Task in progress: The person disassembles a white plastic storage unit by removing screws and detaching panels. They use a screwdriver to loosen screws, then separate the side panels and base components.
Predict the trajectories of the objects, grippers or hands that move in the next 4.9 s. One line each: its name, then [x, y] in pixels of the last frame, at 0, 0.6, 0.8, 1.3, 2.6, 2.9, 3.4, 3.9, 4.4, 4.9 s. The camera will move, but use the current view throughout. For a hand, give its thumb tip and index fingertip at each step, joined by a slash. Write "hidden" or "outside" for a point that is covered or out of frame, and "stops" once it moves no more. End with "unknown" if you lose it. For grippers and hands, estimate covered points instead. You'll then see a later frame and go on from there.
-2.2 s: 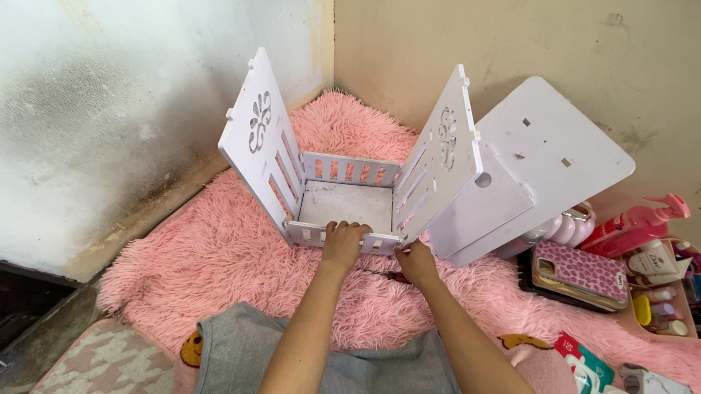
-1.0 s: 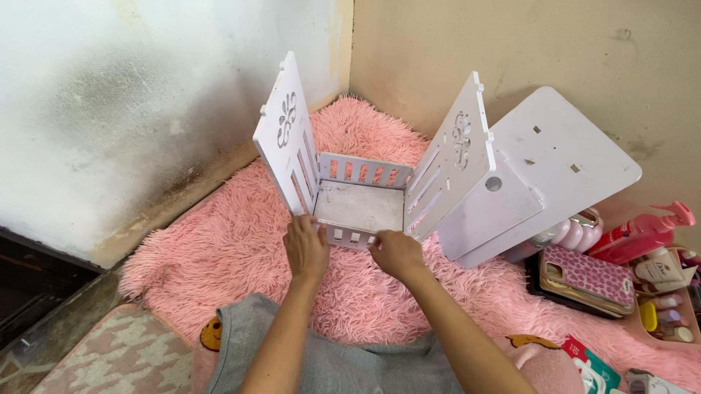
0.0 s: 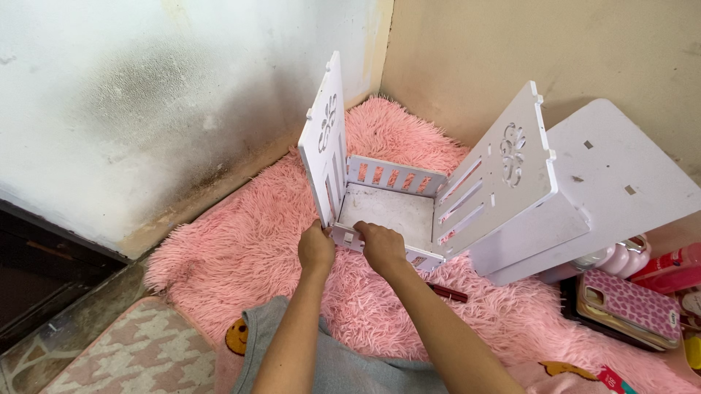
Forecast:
small white slatted panel: [386, 247] [386, 247] [385, 248] [389, 249] [386, 247] [384, 252] [392, 250] [393, 254] [397, 256] [398, 230]
left hand: [325, 231]/[326, 227] [325, 233]/[322, 230] [326, 231]/[322, 230] [332, 245]/[330, 235] [335, 247]/[331, 244] [335, 247]/[330, 245] [338, 238]/[336, 235] [333, 240]/[334, 237] [330, 240]/[332, 236] [327, 238]/[326, 235]
right hand: [369, 238]/[357, 229] [366, 237]/[352, 230] [363, 239]/[353, 233] [360, 238]/[362, 233] [358, 239]/[354, 232] [355, 240]/[353, 233] [360, 240]/[364, 233] [362, 242]/[365, 238] [371, 241]/[371, 236] [403, 225]/[406, 224]

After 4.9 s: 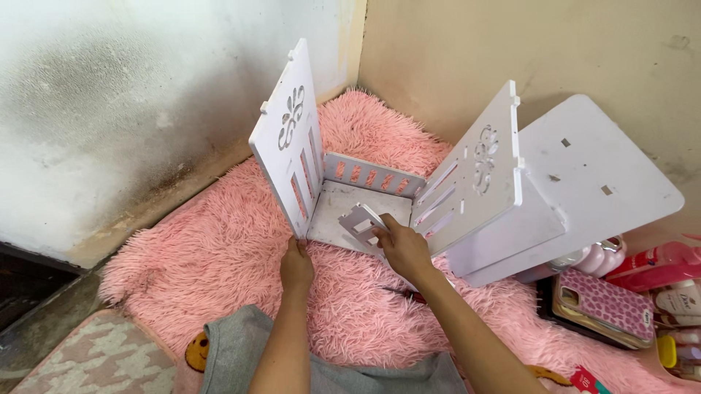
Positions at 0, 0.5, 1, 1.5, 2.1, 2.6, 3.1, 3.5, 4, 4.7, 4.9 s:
small white slatted panel: [372, 233] [389, 241] [392, 249] [446, 260] [499, 261] [509, 228] [495, 216] stops
white plastic storage unit frame: [361, 198] [346, 195] [365, 205] stops
left hand: [301, 241]/[300, 237] [315, 257]/[308, 247] [374, 243]/[368, 230] [426, 264]/[415, 250] [486, 284]/[463, 233] [493, 276]/[469, 226] [457, 281]/[445, 250] [419, 282]/[416, 265] [364, 263]/[355, 244] [292, 202]/[275, 183] [296, 194]/[283, 182]
right hand: [377, 229]/[381, 227] [394, 223]/[391, 215] [417, 257]/[424, 239] [476, 269]/[476, 255] [529, 271]/[533, 260] [530, 245]/[535, 234] [519, 233]/[522, 225] [519, 229]/[533, 231] [512, 236]/[540, 224] [430, 227]/[449, 219] [436, 218]/[447, 209]

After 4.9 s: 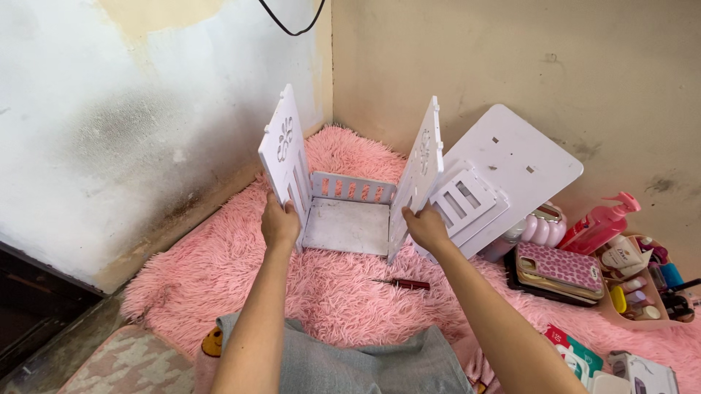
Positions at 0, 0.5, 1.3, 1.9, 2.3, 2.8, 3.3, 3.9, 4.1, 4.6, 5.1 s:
white plastic storage unit frame: [348, 216] [348, 215] [333, 215] [329, 213] [320, 203] [324, 197] [307, 195] [313, 189] [314, 191] [315, 192] [310, 178]
left hand: [288, 201]/[278, 193] [284, 200]/[282, 190] [353, 212]/[321, 179] [369, 221]/[366, 211] [332, 219]/[341, 220] [297, 208]/[308, 211] [269, 206]/[277, 200] [269, 215]/[279, 221] [262, 213]/[275, 223] [260, 212]/[272, 221] [229, 186]/[243, 197]
right hand: [404, 209]/[414, 203] [395, 212]/[411, 188] [349, 237]/[393, 199] [399, 206]/[425, 164] [389, 187]/[397, 164] [387, 194]/[390, 183] [382, 197]/[368, 181] [335, 127]/[339, 110] [323, 117]/[325, 97] [333, 106]/[332, 107] [364, 103]/[361, 105]

